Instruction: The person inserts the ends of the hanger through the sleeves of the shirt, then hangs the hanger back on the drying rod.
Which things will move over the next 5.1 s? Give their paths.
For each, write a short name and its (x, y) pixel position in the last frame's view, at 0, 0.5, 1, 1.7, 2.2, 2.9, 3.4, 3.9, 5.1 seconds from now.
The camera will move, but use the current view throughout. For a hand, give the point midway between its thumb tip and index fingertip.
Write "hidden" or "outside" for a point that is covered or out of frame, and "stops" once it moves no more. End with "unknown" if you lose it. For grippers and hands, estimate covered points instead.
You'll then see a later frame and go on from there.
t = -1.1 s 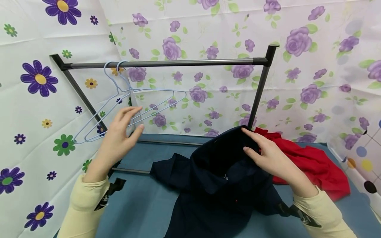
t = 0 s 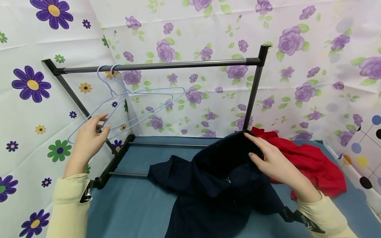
light blue wire hanger: (132, 109) (135, 110) (139, 108) (144, 103) (151, 108) (163, 129) (173, 143) (186, 147) (212, 149)
left hand: (108, 119) (122, 131) (128, 128) (127, 124) (128, 131) (119, 153) (130, 160) (146, 159) (181, 156)
right hand: (243, 143) (243, 143) (243, 143) (242, 142) (242, 142) (243, 139) (243, 139) (238, 142) (227, 144)

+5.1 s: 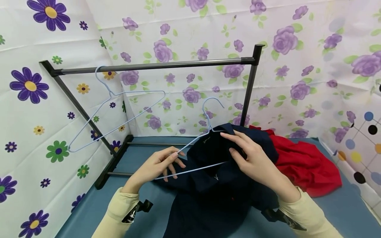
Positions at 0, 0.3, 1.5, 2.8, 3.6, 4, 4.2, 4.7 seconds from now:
navy blue polo shirt: (220, 186) (222, 186) (225, 183) (224, 183) (225, 183) (228, 180) stops
left hand: (179, 154) (179, 154) (179, 160) (181, 163) stops
right hand: (223, 142) (216, 144) (258, 131) (240, 129) (232, 128) (256, 120) (260, 121) (259, 131)

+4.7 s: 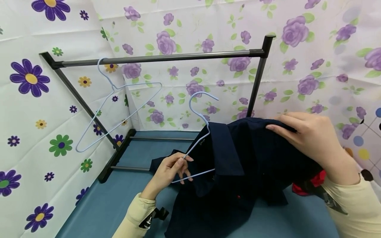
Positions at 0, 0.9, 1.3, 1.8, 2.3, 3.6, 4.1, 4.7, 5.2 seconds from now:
navy blue polo shirt: (235, 176) (234, 179) (234, 177) (235, 181) (235, 184) (232, 187) stops
light blue wire hanger: (207, 144) (209, 147) (210, 147) (216, 147) (224, 149) (236, 152) (240, 151) stops
left hand: (186, 159) (191, 162) (191, 162) (193, 162) (197, 162) (203, 165) (187, 153) (195, 162) (202, 167)
right hand: (267, 128) (258, 124) (271, 128) (267, 135) (258, 140) (240, 147) (244, 146) (244, 144) (246, 142)

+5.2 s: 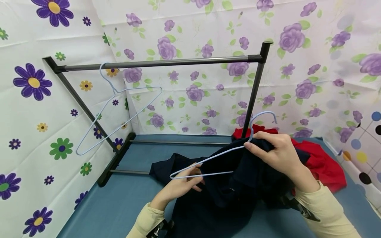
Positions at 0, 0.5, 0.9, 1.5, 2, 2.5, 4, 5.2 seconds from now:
light blue wire hanger: (242, 151) (243, 150) (246, 148) (251, 147) (252, 149) (250, 151) (246, 149) (247, 148)
left hand: (202, 170) (209, 170) (207, 170) (192, 166) (188, 166) (185, 163) (200, 160) (194, 154)
right hand: (245, 145) (248, 143) (251, 140) (256, 140) (253, 140) (249, 143) (245, 145) (248, 141)

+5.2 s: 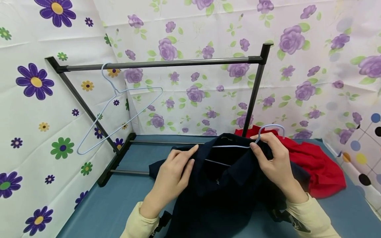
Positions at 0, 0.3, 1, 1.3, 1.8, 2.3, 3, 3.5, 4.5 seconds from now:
light blue wire hanger: (248, 148) (249, 150) (247, 152) (246, 152) (241, 152) (236, 154) (230, 153) (223, 152) (206, 142)
left hand: (195, 154) (193, 154) (196, 155) (193, 147) (207, 146) (219, 155) (215, 157) (207, 153) (189, 144)
right hand: (248, 142) (249, 143) (248, 145) (246, 145) (239, 145) (232, 152) (231, 151) (243, 140) (287, 140)

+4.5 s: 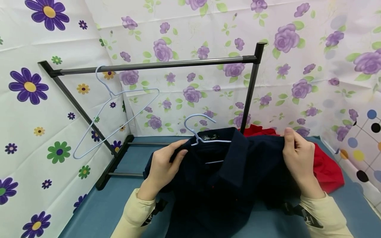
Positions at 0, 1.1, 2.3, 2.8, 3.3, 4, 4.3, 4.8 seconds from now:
navy blue polo shirt: (221, 184) (221, 183) (215, 189) stops
light blue wire hanger: (202, 143) (197, 142) (206, 151) (210, 153) (212, 149) (212, 148) (211, 150) (210, 152)
left hand: (185, 145) (177, 145) (189, 151) (191, 152) (186, 151) (170, 161) (162, 169) (161, 173)
right hand: (283, 139) (284, 143) (244, 156) (242, 160) (246, 152) (250, 153) (249, 153) (248, 156)

